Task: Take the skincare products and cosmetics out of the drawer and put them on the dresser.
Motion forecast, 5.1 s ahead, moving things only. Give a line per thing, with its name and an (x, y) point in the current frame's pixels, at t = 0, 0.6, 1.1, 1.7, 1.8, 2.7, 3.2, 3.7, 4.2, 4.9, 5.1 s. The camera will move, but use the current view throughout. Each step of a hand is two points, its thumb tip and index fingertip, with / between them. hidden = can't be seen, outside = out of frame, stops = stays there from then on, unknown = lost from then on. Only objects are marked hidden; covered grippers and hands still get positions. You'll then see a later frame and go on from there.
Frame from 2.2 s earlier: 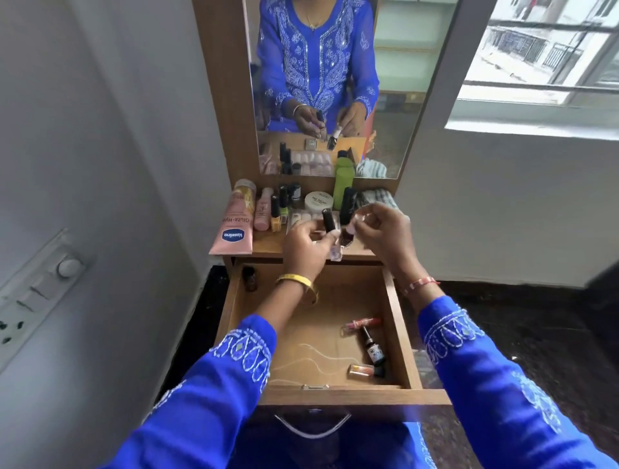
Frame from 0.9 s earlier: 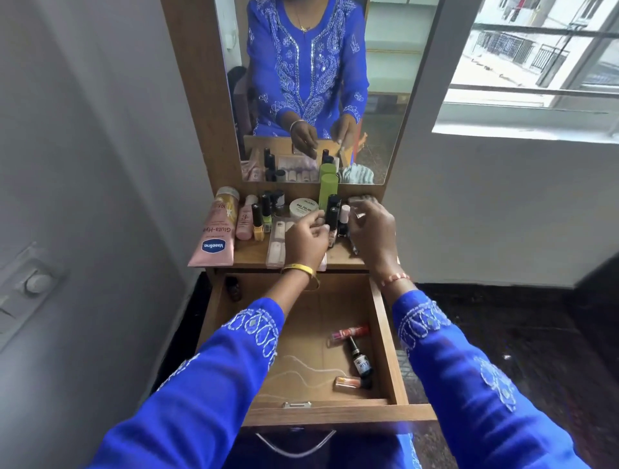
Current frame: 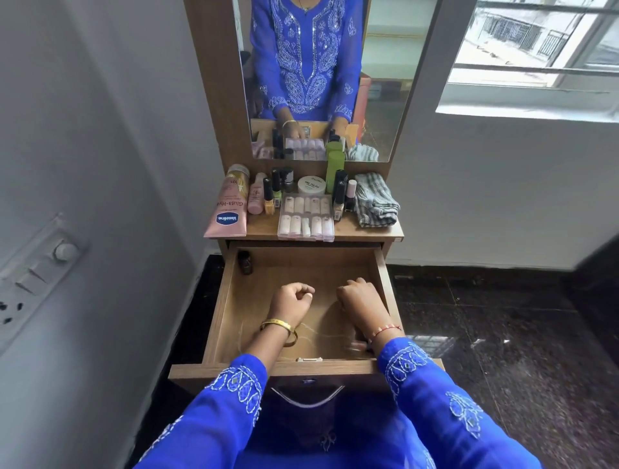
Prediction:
pink and red lip balm tube: (340, 296) (327, 295) (321, 295) (321, 296) (322, 296) (338, 210) (348, 205) (348, 207) stops
dark bottle with white label: (366, 329) (366, 329) hidden hidden hidden (356, 212) (357, 208) stops
left hand: (308, 296)/(317, 295) (324, 306)/(323, 301) (323, 302)/(319, 297) (322, 302)/(319, 296) (322, 302)/(319, 295) (340, 219)/(334, 212) (348, 209)/(346, 211) (350, 202)/(344, 212) (341, 212)/(333, 195) (311, 293)/(317, 287) (310, 295)/(317, 290)
right hand: (346, 293)/(344, 294) (328, 289)/(327, 285) (365, 299)/(360, 296) (364, 312)/(359, 309) (363, 308)/(358, 308) (361, 200)/(362, 193) (359, 198)/(353, 191) (355, 197)/(353, 187) (367, 207)/(363, 192) (345, 349)/(347, 345) (346, 348)/(351, 342)

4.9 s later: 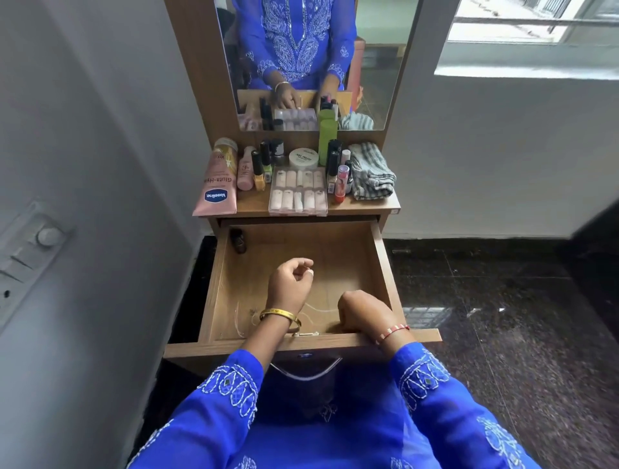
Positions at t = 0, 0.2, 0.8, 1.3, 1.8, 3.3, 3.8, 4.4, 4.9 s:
rose-gold lipstick with black base: hidden hidden hidden (318, 280) (256, 251) (227, 234) (242, 182) (250, 182) (252, 184)
brown nail polish with black cap: (238, 241) (238, 241) (238, 241) (238, 241) (238, 241) (259, 226) (260, 177) (265, 182) (264, 182)
left hand: (307, 269)/(313, 263) (305, 272)/(312, 266) (303, 273)/(310, 270) (305, 279)/(312, 280) (262, 255)/(264, 255) (239, 241)/(231, 232) (257, 190)/(253, 183) (250, 186)/(251, 180) (248, 191)/(248, 177)
right hand: (342, 323)/(345, 319) (343, 322)/(349, 316) (340, 317)/(342, 312) (323, 272)/(323, 271) (290, 243)/(291, 251) (264, 223)/(259, 209) (267, 166)/(264, 153) (268, 176)/(259, 166) (269, 171)/(262, 163)

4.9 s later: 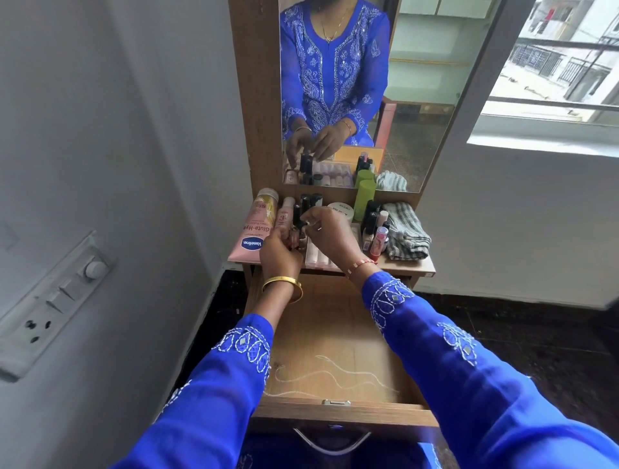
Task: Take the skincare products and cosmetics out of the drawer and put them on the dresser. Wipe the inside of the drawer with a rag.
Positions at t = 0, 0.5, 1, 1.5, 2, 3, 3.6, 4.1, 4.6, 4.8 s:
grey and white checked rag: (405, 232) (405, 232) (404, 230) (424, 250) (392, 305) (353, 332) (276, 374) (345, 365) (273, 377) (333, 338)
left hand: (289, 244)/(289, 230) (314, 241)/(319, 223) (371, 260)/(384, 252) (375, 287)/(387, 281) (388, 291)/(392, 306) (285, 304)/(295, 300) (248, 315)/(247, 298) stops
right hand: (310, 226)/(303, 218) (369, 213)/(364, 208) (404, 260)/(409, 237) (408, 270)/(424, 261) (377, 332)/(386, 319) (372, 349)/(368, 331) (293, 378)/(275, 366) (344, 375)/(335, 334) (285, 382)/(263, 352) (329, 346)/(328, 315)

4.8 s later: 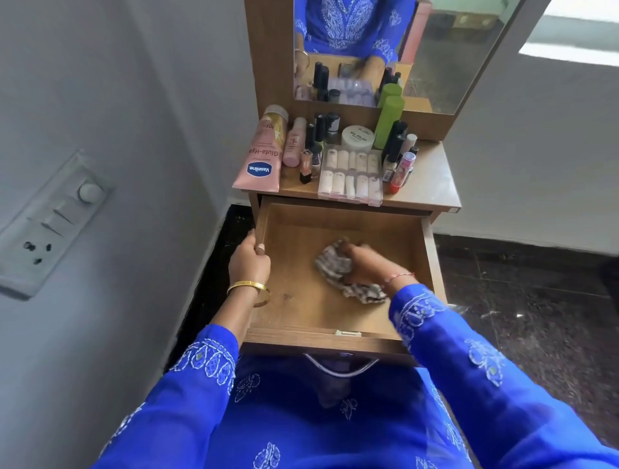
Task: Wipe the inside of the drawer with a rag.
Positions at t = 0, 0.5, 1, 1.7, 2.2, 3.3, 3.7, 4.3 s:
grey and white checked rag: (344, 272) (304, 306) (285, 244) (383, 243) (283, 250) (372, 299) (285, 302) (359, 307)
right hand: (340, 279)/(340, 249) (316, 323)/(303, 288) (283, 245)/(282, 227) (379, 240)/(394, 236) (283, 268)/(284, 237) (381, 292)/(387, 280) (292, 306)/(286, 289) (363, 314)/(370, 304)

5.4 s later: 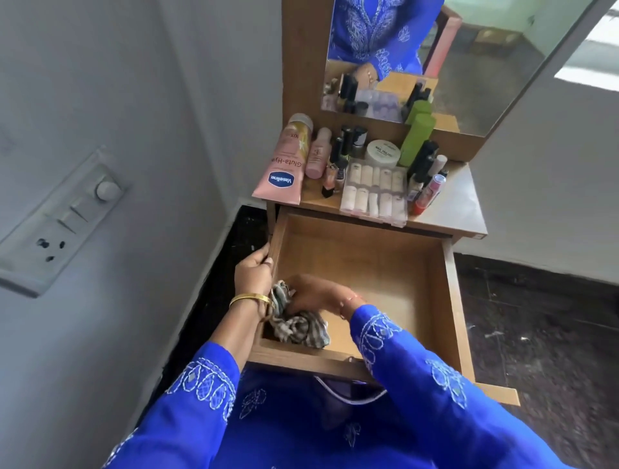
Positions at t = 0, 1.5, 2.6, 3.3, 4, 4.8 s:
grey and white checked rag: (295, 319) (288, 327) (422, 261) (428, 267) (394, 297) (293, 235)
left hand: (269, 261)/(269, 244) (269, 258)/(270, 240) (315, 263)/(324, 239) (294, 260)/(298, 235) (282, 258)/(277, 231) (275, 261)/(273, 230)
right hand: (288, 314)/(282, 306) (285, 322)/(279, 323) (420, 287)/(424, 284) (411, 266)/(411, 272) (402, 293)/(391, 286) (291, 239)/(293, 222)

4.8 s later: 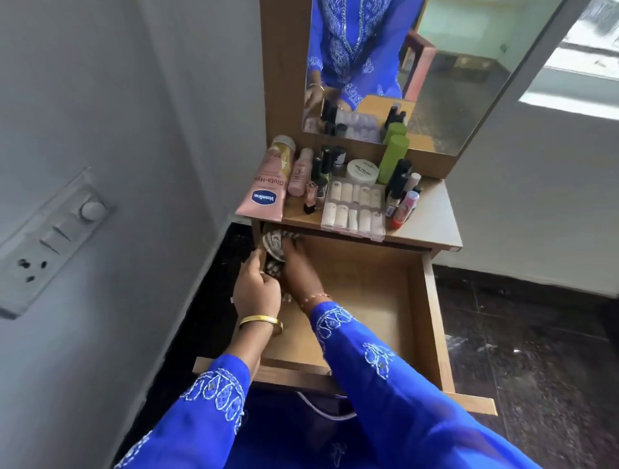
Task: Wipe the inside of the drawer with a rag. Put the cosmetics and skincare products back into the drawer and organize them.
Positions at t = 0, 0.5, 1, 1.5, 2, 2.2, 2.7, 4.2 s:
grey and white checked rag: (277, 250) (290, 345) (342, 300) (326, 289) (320, 288) (322, 294) (330, 294) (453, 209)
left hand: (258, 277)/(256, 247) (253, 274)/(254, 248) (269, 267)/(273, 244) (322, 263)/(331, 288) (316, 275)/(325, 290) (311, 280)/(323, 292) (326, 280)/(326, 279) (416, 244)/(420, 229)
right hand: (274, 254)/(277, 238) (286, 333)/(283, 331) (342, 294)/(331, 283) (334, 280)/(332, 264) (331, 283)/(347, 261) (333, 282)/(333, 281) (338, 280)/(340, 279) (446, 243)/(440, 225)

